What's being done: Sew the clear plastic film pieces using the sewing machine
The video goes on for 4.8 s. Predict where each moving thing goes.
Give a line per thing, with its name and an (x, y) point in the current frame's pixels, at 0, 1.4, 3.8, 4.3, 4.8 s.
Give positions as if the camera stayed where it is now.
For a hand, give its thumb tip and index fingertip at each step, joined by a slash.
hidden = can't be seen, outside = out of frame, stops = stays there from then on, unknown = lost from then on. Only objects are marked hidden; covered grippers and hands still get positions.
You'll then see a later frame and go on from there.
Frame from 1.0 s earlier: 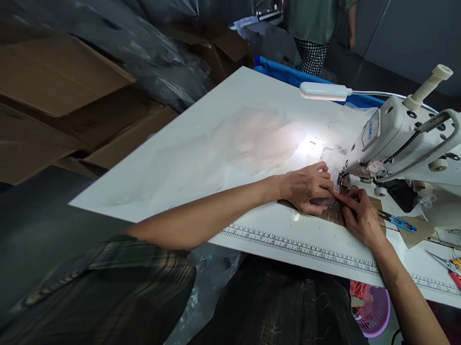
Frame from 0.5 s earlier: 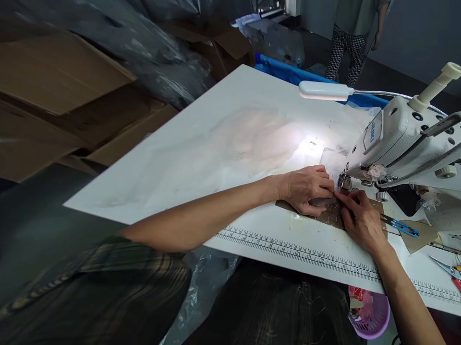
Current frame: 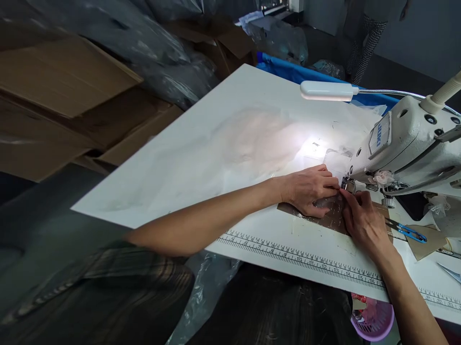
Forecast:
clear film piece: (336, 194) (338, 168) hidden hidden hidden
left hand: (328, 210)/(333, 200) (335, 205)/(341, 181) (261, 129)/(266, 134) (309, 187)/(309, 192) (320, 195)/(321, 189)
right hand: (347, 206)/(340, 190) (367, 211)/(363, 204) unknown

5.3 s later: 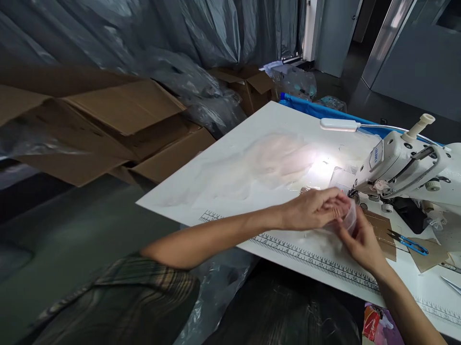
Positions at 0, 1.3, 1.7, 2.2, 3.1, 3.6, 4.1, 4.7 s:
clear film piece: (343, 217) (326, 215) (322, 209) (326, 208) (334, 213) stops
left hand: (347, 207)/(347, 204) (337, 196)/(331, 203) (344, 175)/(338, 179) (348, 173)/(349, 172) (340, 202)/(342, 200) (338, 213)/(334, 215) (339, 211)/(338, 215) (336, 214)/(331, 217)
right hand: (334, 225)/(336, 199) (342, 218)/(337, 223) (344, 212)/(343, 210) (348, 207)/(343, 211) (349, 216)/(345, 212) (355, 210)/(350, 211) (350, 216)/(339, 205) (348, 217)/(337, 207)

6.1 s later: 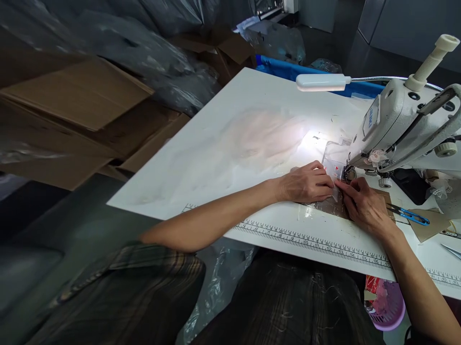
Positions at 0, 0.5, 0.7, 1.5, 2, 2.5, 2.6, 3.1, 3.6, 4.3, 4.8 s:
clear film piece: (329, 196) (330, 196) (330, 195) (330, 189) (329, 190) (331, 187) stops
left hand: (330, 194)/(329, 195) (331, 193)/(327, 194) (331, 193)/(328, 193) (331, 181)/(331, 181) (331, 187)/(335, 180) (337, 184)/(341, 178) (338, 182)/(341, 177) (336, 182)/(339, 178) (338, 183)/(335, 177) (337, 183)/(341, 178) (336, 179)/(340, 174)
right hand: (346, 194)/(334, 181) (359, 193)/(345, 182) (354, 197)/(339, 188) (346, 203)/(333, 194) (345, 204)/(333, 194) (347, 202)/(337, 190) (347, 201)/(337, 189) stops

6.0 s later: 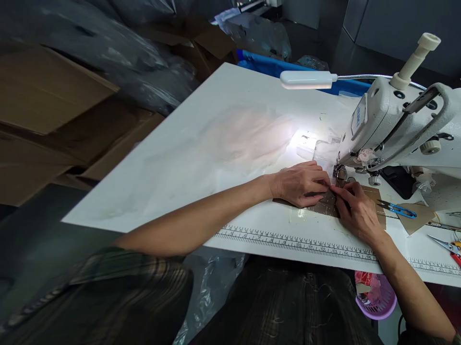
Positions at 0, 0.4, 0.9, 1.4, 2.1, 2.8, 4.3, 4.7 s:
clear film piece: (325, 189) (326, 188) (327, 186) (326, 180) (326, 167) (327, 159) (320, 140) (308, 125)
left hand: (323, 195)/(324, 196) (324, 195)/(325, 197) (323, 197)/(322, 195) (323, 196)/(324, 188) (327, 194)/(328, 178) (328, 194)/(330, 171) (331, 128)/(319, 137) (302, 125)/(308, 123)
right hand: (338, 196)/(329, 186) (338, 196)/(329, 186) (338, 196)/(329, 186) (338, 194)/(332, 181) (347, 186)/(340, 187) (361, 191)/(359, 185) (355, 194)/(349, 190) (355, 198)/(350, 193)

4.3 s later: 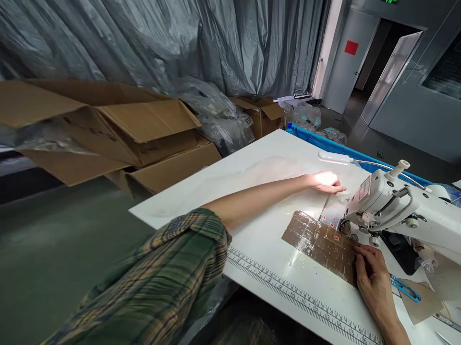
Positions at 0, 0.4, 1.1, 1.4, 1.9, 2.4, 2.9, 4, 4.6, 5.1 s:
clear film piece: (333, 195) (325, 182) hidden hidden hidden hidden hidden hidden hidden hidden
clear film piece: hidden hidden (292, 189) (302, 198) (313, 235) (315, 236) (314, 239) (306, 226) (308, 219) (299, 193)
left hand: (343, 187)/(331, 192) (321, 181)/(326, 181) (291, 181)/(291, 184) (300, 194)/(300, 200) (316, 223)/(305, 221) (318, 235)/(315, 236) (316, 219)/(310, 214) (300, 237)/(296, 231) (318, 211)/(319, 206) (308, 196)/(300, 193)
right hand: (358, 254)/(352, 248) (358, 257)/(352, 251) (357, 261)/(352, 251) (356, 261)/(352, 251) (358, 258)/(352, 251) (344, 261)/(341, 241) (330, 235)/(325, 231) (335, 247)/(335, 235) (316, 215)/(314, 210) (321, 215)/(319, 212)

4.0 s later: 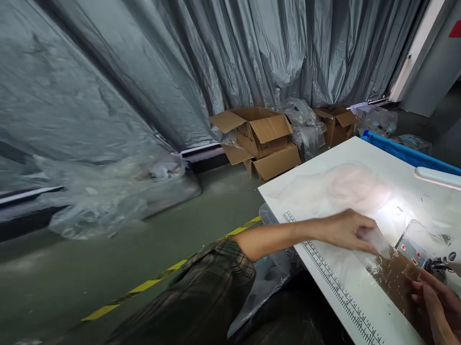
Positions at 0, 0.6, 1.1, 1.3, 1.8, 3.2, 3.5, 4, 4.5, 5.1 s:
clear film piece: (380, 245) (388, 240) (383, 207) (348, 190) (313, 185) hidden hidden hidden hidden hidden
clear film piece: hidden hidden hidden hidden hidden (400, 299) (404, 305) (392, 278) (396, 270) (388, 260)
left hand: (378, 256)/(373, 247) (404, 236)/(405, 229) (394, 214)/(383, 207) (360, 196)/(353, 193) (325, 179)/(326, 167) (395, 270)/(398, 264) (404, 280)/(401, 282) (388, 238)/(379, 239) (395, 239)/(395, 245) (430, 225)/(426, 225)
right hand: (417, 287)/(416, 271) (404, 240)/(394, 231) (405, 240)/(397, 234) (401, 242)/(396, 237) (395, 245)/(396, 238) (457, 306)/(441, 291) (460, 307)/(443, 291) (411, 308)/(399, 285) (421, 281)/(413, 288) (424, 286)/(419, 277)

